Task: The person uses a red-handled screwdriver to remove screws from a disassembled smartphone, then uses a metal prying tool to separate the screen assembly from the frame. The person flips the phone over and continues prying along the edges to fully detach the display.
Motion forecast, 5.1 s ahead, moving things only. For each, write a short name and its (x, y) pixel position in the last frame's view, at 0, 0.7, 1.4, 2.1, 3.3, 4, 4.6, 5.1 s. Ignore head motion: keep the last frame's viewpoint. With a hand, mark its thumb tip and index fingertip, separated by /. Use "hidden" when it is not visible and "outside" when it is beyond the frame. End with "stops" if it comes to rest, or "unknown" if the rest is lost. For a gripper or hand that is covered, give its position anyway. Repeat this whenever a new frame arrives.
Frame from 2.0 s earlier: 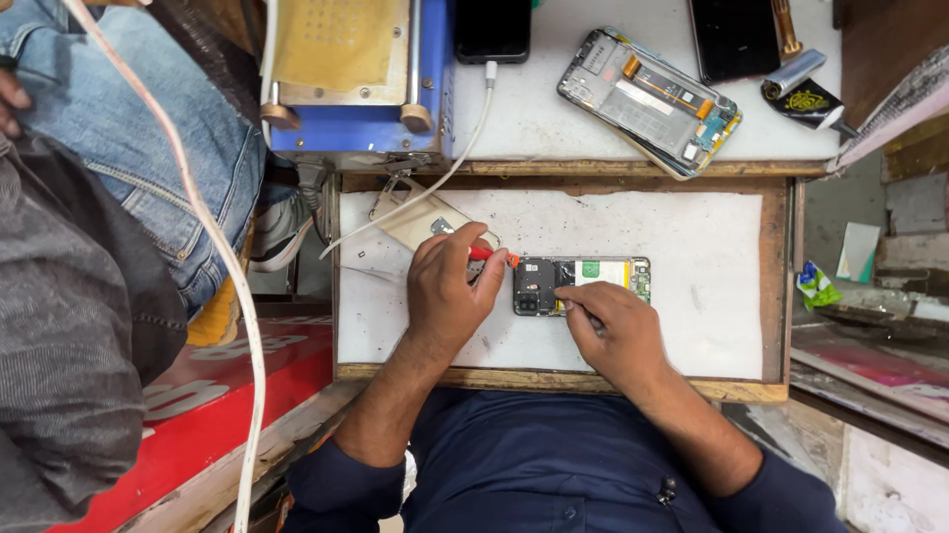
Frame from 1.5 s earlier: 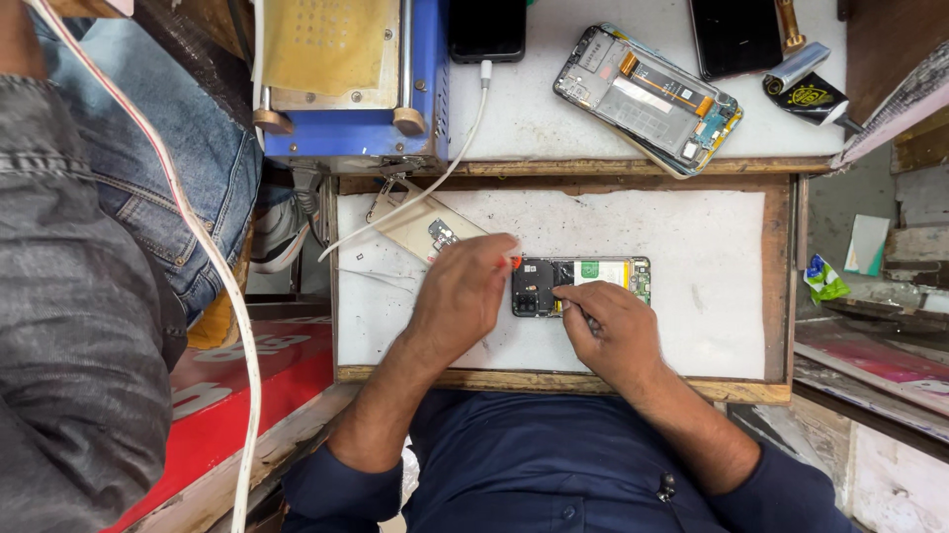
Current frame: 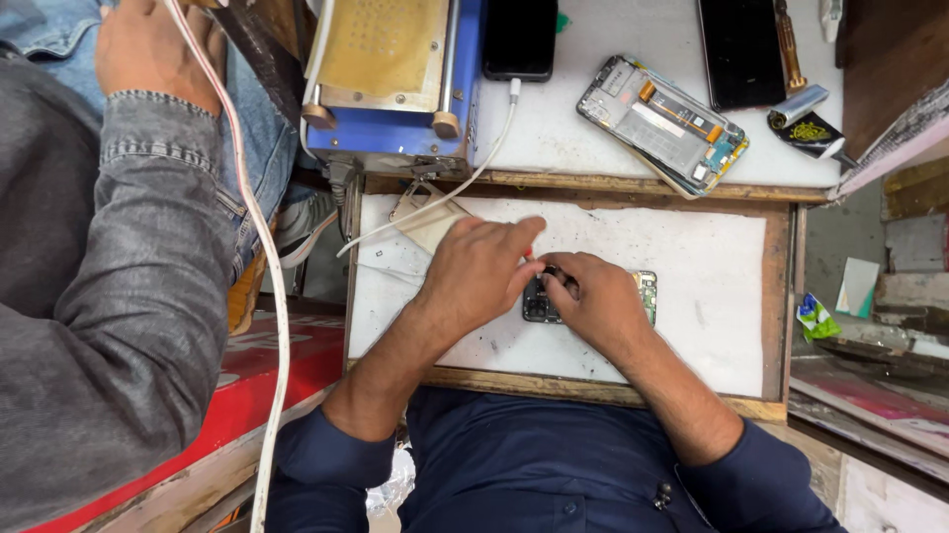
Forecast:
red-handled screwdriver: (528, 261) (440, 240) (509, 282) hidden hidden hidden hidden hidden
left hand: (539, 266)/(539, 227) (457, 234)/(424, 209) (520, 288)/(506, 254) (563, 301)/(564, 277) (566, 298)/(568, 263) (558, 297)/(587, 282) (559, 296)/(578, 291) (547, 295)/(574, 281)
right hand: (548, 284)/(545, 260) (498, 261)/(494, 235) (584, 286)/(579, 272) (583, 290)/(576, 276) (583, 290)/(577, 277) (724, 306)/(715, 286) (690, 345)/(684, 347) (695, 347)/(688, 350)

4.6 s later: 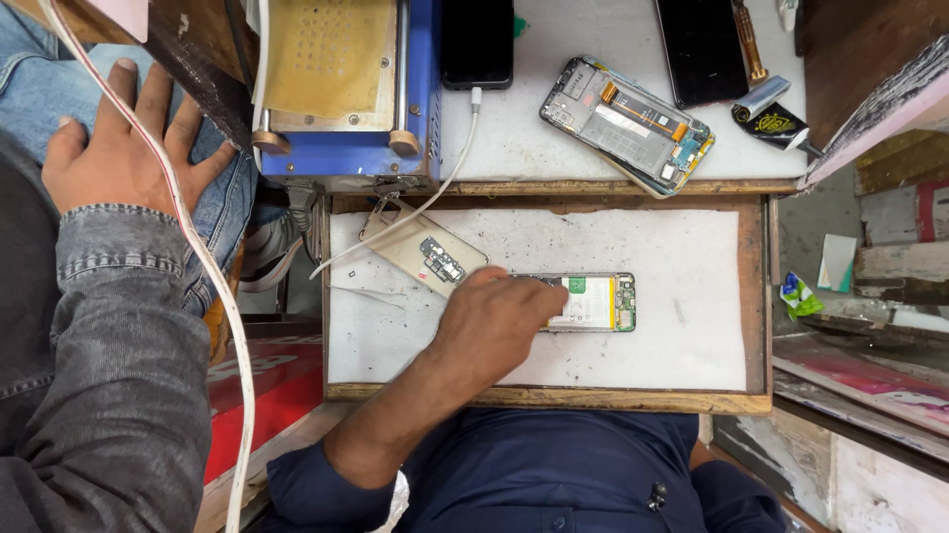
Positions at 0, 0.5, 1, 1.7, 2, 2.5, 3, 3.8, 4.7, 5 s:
red-handled screwdriver: hidden hidden hidden (401, 273) (403, 275) (473, 303) (479, 306) hidden hidden hidden
left hand: (540, 303)/(558, 296) (528, 302)/(554, 286) (541, 304)/(555, 282) (416, 267)/(385, 252) (416, 268)/(383, 253) (489, 304)/(472, 281) (497, 304)/(477, 283) (525, 308)/(520, 289) (518, 305)/(501, 287) (512, 302)/(509, 277)
right hand: (677, 336)/(671, 338) (682, 337)/(676, 341) (677, 324)/(669, 328) (603, 264)/(600, 244) (456, 277)/(450, 260) (618, 227)/(598, 212) (566, 309)/(550, 297) (562, 305)/(548, 294) (554, 310)/(542, 294) (554, 309)/(544, 276)

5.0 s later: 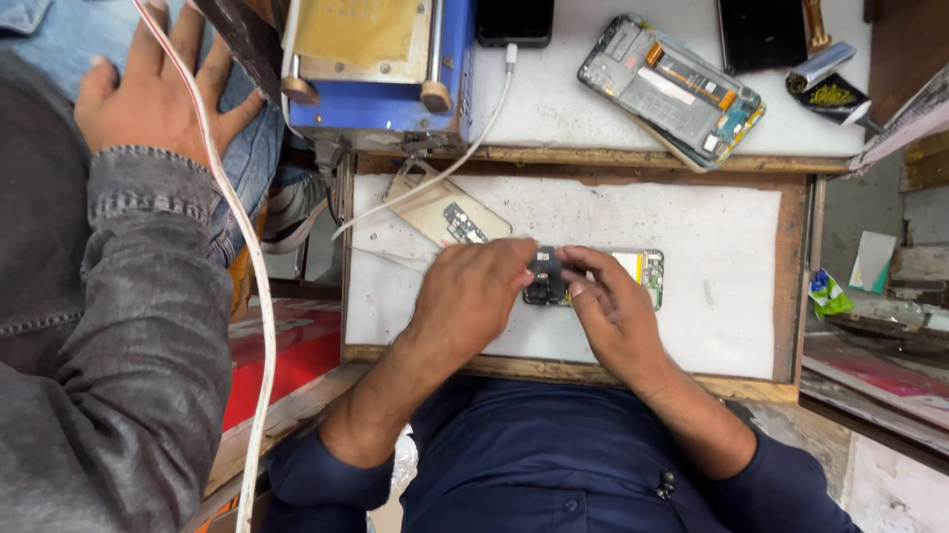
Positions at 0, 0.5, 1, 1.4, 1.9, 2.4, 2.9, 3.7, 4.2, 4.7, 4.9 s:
red-handled screwdriver: hidden hidden (508, 267) (437, 254) (499, 291) (499, 264) hidden hidden hidden (533, 264) (491, 249)
opened smartphone with white battery: (593, 277) (594, 277) (595, 277) (612, 277) (587, 279) (596, 256) stops
left hand: (532, 277)/(530, 250) (530, 280)/(537, 260) (528, 269)/(513, 245) (456, 247)/(430, 234) (517, 293)/(501, 269) (518, 264)/(501, 241) (523, 280)/(541, 259) (519, 273)/(549, 252) (528, 274)/(558, 251) (533, 269)/(539, 239) (505, 254)/(493, 222)
right hand: (574, 287)/(566, 253) (566, 294)/(559, 257) (543, 291)/(537, 267) (495, 254)/(493, 247) (569, 318)/(552, 260) (567, 290)/(558, 229) (566, 292)/(559, 232) (582, 284)/(579, 253) (587, 279)/(579, 251) (573, 281)/(564, 257) (544, 276)/(542, 247)

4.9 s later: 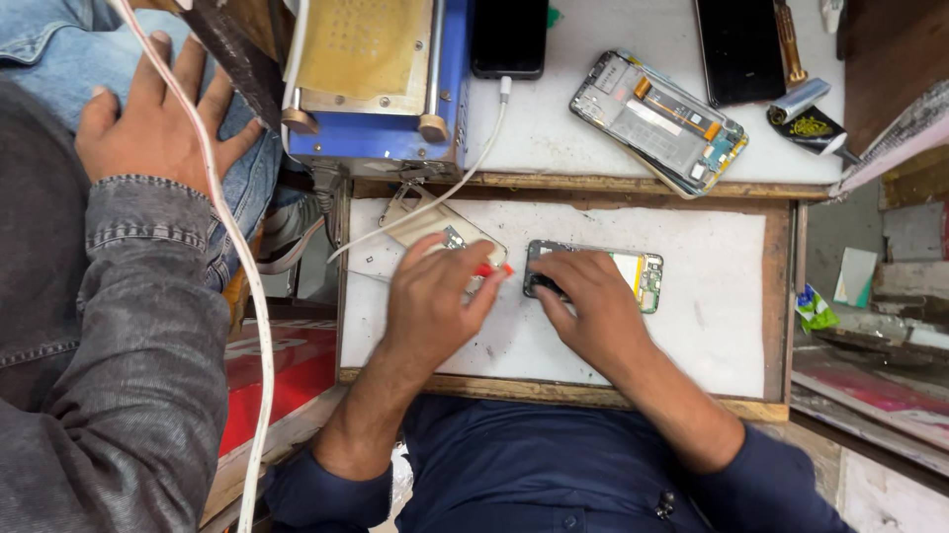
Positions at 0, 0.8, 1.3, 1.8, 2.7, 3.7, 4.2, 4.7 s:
red-handled screwdriver: (486, 271) (515, 290) (516, 292) hidden hidden (428, 270) (514, 294) (535, 296)
left hand: (500, 276)/(489, 245) (531, 296)/(523, 268) (531, 298)/(523, 266) (555, 301)/(552, 284) (536, 307)/(566, 284) (443, 260)/(422, 251) (521, 300)/(519, 274) (534, 305)/(544, 276)
right hand: (539, 296)/(536, 267) (590, 278)/(574, 260) (588, 305)/(568, 287) (590, 303)/(571, 284) (573, 309)/(564, 284) (489, 271)/(491, 258) (597, 299)/(588, 274) (592, 303)/(584, 282)

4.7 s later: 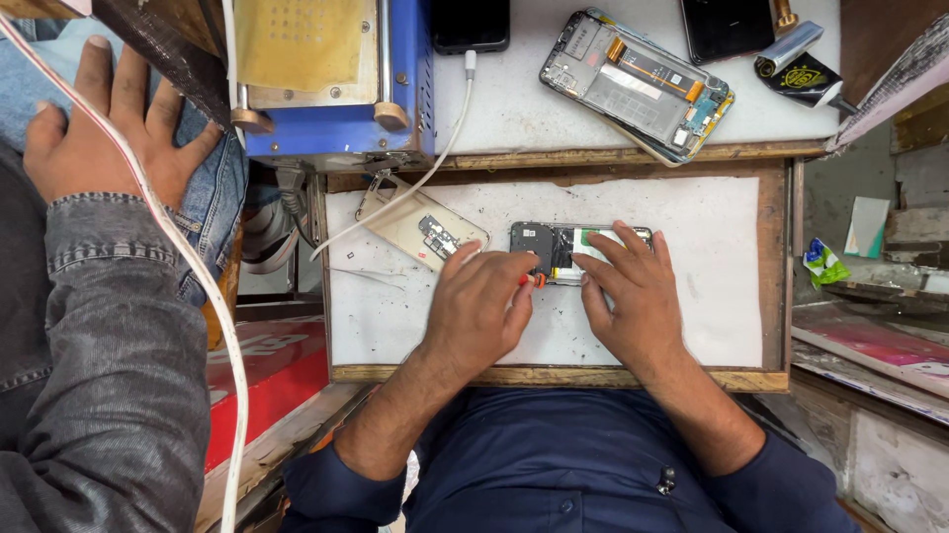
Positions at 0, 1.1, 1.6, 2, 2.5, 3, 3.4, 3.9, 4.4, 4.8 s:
red-handled screwdriver: (526, 278) hidden hidden (495, 272) (392, 244) (401, 228) (539, 302) (544, 326) stops
black motherboard cover plate: (532, 247) (532, 247) (532, 247) (532, 247) (532, 247) (532, 247) (532, 247) (533, 239) (534, 238) (482, 252)
left hand: (525, 289)/(531, 259) (559, 278)/(563, 245) (579, 273)/(577, 249) (536, 255)/(527, 218) (420, 238)/(358, 189) (414, 232)/(414, 220) (522, 316)/(529, 298) (574, 267)/(547, 246) (543, 257)/(536, 251) (475, 253)/(473, 257)
right hand: (587, 280)/(577, 259) (580, 259)/(577, 232) (594, 267)/(581, 238) (589, 267)/(583, 235) (592, 242)/(587, 223) (632, 236)/(625, 227) (622, 243)/(611, 230) (620, 241)/(610, 229) (606, 248)/(602, 235) (595, 257)/(592, 235)

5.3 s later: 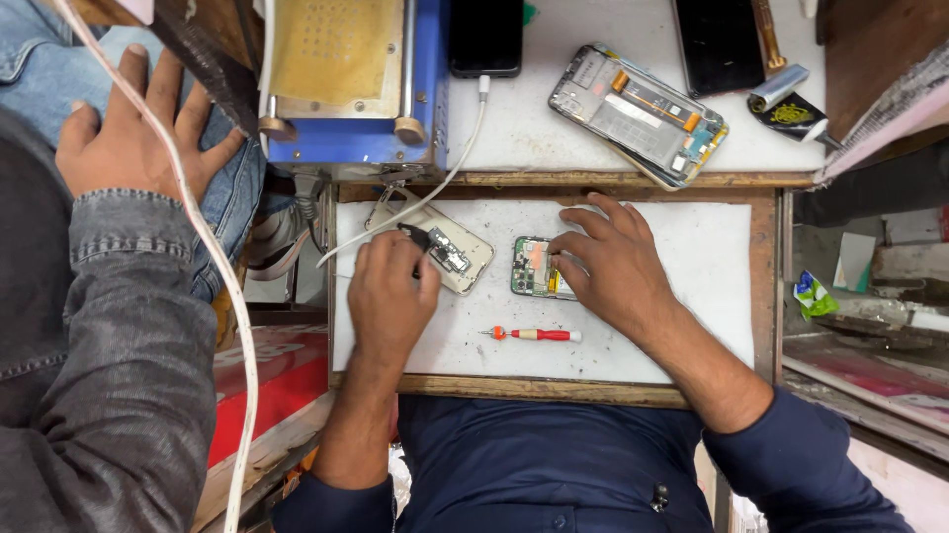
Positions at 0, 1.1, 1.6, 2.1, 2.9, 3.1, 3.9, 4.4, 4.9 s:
opened smartphone with white battery: (571, 271) (580, 275) (580, 272) (579, 270) (581, 282) (578, 267) (516, 259) (521, 261) (567, 256)
left hand: (425, 261)/(416, 253) (543, 343)/(533, 317) (539, 339)/(533, 312) (537, 341)/(535, 321) (540, 319)/(535, 304) (537, 318)/(532, 300) (526, 284)/(525, 268) (532, 289)/(530, 276) (566, 312)/(564, 272)
right hand: (561, 265)/(558, 251) (564, 259)/(559, 252) (558, 256)/(551, 236) (590, 306)/(567, 242) (583, 288)/(580, 246) (586, 262)/(581, 249) (584, 300)/(581, 281) (585, 307)/(584, 287) (563, 326)/(580, 234)

